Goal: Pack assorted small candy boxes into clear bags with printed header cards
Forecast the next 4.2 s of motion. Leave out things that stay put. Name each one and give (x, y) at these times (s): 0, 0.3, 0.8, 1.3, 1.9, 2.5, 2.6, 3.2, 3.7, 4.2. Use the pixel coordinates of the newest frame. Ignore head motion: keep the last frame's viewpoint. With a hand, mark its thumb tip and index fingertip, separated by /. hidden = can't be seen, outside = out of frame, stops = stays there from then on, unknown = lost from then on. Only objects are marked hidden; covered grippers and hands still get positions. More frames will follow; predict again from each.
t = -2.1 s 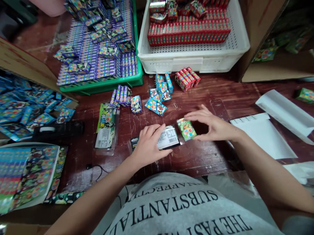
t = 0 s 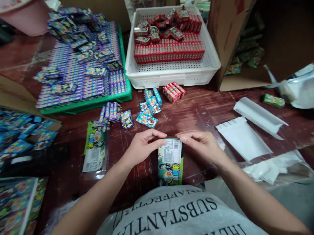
clear bag with printed header card: (170, 162) (176, 159) (196, 161) (193, 159) (188, 160) (177, 172) (167, 169) (148, 156) (167, 164) (169, 166)
blue candy box: hidden hidden hidden hidden hidden hidden hidden (188, 144) (177, 138) hidden
white sticker sheet: (243, 140) (243, 140) (222, 143) stops
left hand: (166, 141)/(165, 138) (173, 136)/(172, 136) (207, 140)/(207, 142) (207, 140)/(207, 141) (192, 137)/(194, 136) (181, 151)/(177, 146) (165, 145)/(159, 142) (127, 168)/(118, 156) (157, 171)/(149, 168) (171, 165)/(159, 134)
right hand: (180, 141)/(176, 139) (227, 121)/(219, 115) (219, 128)/(215, 121) (218, 122)/(214, 115) (208, 134)/(206, 121) (188, 148)/(193, 125) (188, 152)/(198, 125) (187, 145)/(184, 114) (176, 140)/(172, 109) (177, 140)/(176, 115)

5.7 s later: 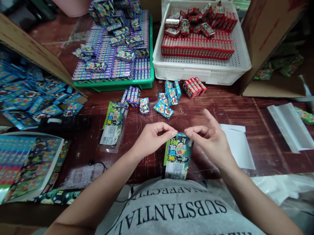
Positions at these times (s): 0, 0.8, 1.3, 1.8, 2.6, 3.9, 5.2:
clear bag with printed header card: (178, 156) (178, 157) (141, 138) (18, 176) (45, 172) stops
clear bag with printed header card: (113, 125) (113, 125) (113, 125) (112, 128) (116, 132) (142, 158) (141, 145)
left hand: (176, 133)/(176, 134) (178, 137)/(178, 136) (150, 161)/(124, 131) (12, 179)/(11, 182) (89, 147)/(73, 138) (140, 153)/(143, 148) (141, 121)/(143, 111)
right hand: (188, 131)/(203, 109) (183, 136)/(183, 131) (137, 127)/(139, 124) (103, 155)/(105, 131) (107, 136)/(108, 113) (143, 148)/(143, 136) (167, 116)/(150, 108)

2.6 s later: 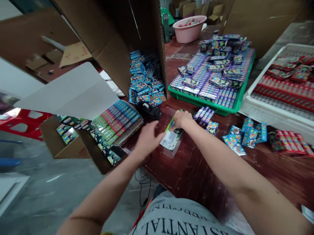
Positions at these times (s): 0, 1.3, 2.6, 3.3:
clear bag with printed header card: (173, 133) (199, 173) (199, 160) (199, 160)
blue candy box: (234, 145) (234, 145) (233, 144) (274, 170)
purple candy box: (212, 128) (212, 128) (218, 128) (237, 167)
left hand: (161, 134)/(155, 121) (206, 170)/(208, 167) (215, 141)/(221, 133) (250, 152)/(255, 157)
right hand: (170, 132)/(178, 115) (206, 166)/(212, 156) (241, 152)/(226, 134) (281, 176)/(277, 164)

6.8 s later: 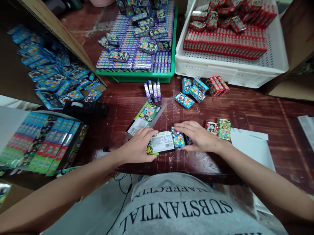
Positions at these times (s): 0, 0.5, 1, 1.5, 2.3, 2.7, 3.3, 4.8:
clear bag with printed header card: (156, 143) (162, 141) (167, 141) (170, 139) (173, 141) (178, 140) (191, 142) (206, 143)
purple candy box: (189, 139) (190, 138) (183, 138) hidden hidden hidden hidden hidden
red candy box: (211, 129) (211, 129) (212, 131) (192, 136) (191, 140) hidden hidden hidden
green candy box: (224, 129) (224, 129) hidden hidden (208, 137) (203, 135) hidden hidden
left hand: (154, 154)/(159, 133) (159, 153)/(164, 131) (164, 153)/(169, 130) (168, 150)/(173, 128) (169, 152)/(176, 130) (174, 151)/(178, 129) (188, 129)/(186, 116) (202, 129)/(200, 127)
right hand: (183, 149)/(174, 129) (194, 156)/(184, 126) (207, 150)/(203, 119) (193, 148)/(187, 130) (207, 153)/(197, 126) (200, 150)/(191, 130) (203, 129)/(198, 121) (216, 133)/(210, 133)

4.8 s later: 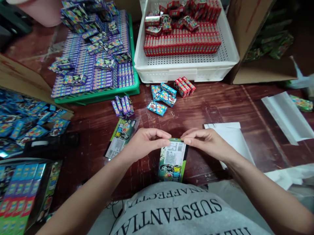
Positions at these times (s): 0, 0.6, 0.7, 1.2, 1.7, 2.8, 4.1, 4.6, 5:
clear bag with printed header card: (173, 161) (192, 163) (192, 163) (183, 158) (176, 162) (166, 156) (164, 166) (161, 173) (70, 213)
white sticker sheet: (231, 144) (231, 146) (233, 147) (223, 142) stops
left hand: (170, 143)/(170, 140) (210, 144)/(214, 146) (211, 144)/(214, 146) (186, 140)/(187, 136) (179, 143)/(179, 138) (161, 160)/(147, 131) (158, 150)/(156, 146) (153, 158)/(153, 152) outside/(102, 183)
right hand: (184, 144)/(181, 143) (210, 125)/(207, 124) (212, 126)/(211, 127) (207, 136)/(201, 122) (187, 139)/(182, 125) (176, 140)/(191, 115) (175, 146)/(174, 137) (163, 155)/(162, 151) (65, 179)/(59, 171)

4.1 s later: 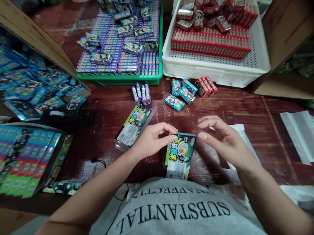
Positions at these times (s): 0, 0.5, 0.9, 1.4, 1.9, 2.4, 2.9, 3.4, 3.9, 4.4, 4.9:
clear bag with printed header card: (180, 156) (176, 162) (90, 180) (31, 164) (31, 166) (35, 169) (35, 169) (35, 169) (35, 169) (35, 169) hidden
clear bag with printed header card: (134, 126) (134, 126) (132, 130) (130, 134) (139, 130) (149, 145) (157, 158) (154, 141) stops
blue candy box: (174, 102) (174, 102) (174, 102) (174, 102) (174, 102) (174, 102) (174, 102) (174, 102) (172, 102) (177, 116) (199, 120)
purple candy box: hidden hidden hidden hidden (132, 98) (132, 98) (132, 98) (132, 98) (132, 98) (135, 104) (189, 124)
left hand: (177, 140)/(176, 136) (174, 146)/(174, 141) (57, 195)/(119, 160) (40, 161)/(1, 159) (36, 167)/(6, 156) (145, 143)/(141, 131) (162, 156)/(165, 143) (144, 137)/(146, 136) (108, 100)/(106, 90) (142, 113)/(135, 90) (191, 143)/(189, 100)
right hand: (199, 138)/(198, 129) (182, 145)/(182, 141) (94, 146)/(89, 138) (106, 136)/(102, 127) (133, 150)/(131, 134) (154, 168)/(145, 152) (169, 147)/(170, 148) (149, 134)/(152, 129) (160, 119)/(158, 104) (178, 125)/(169, 106) (203, 131)/(206, 98)

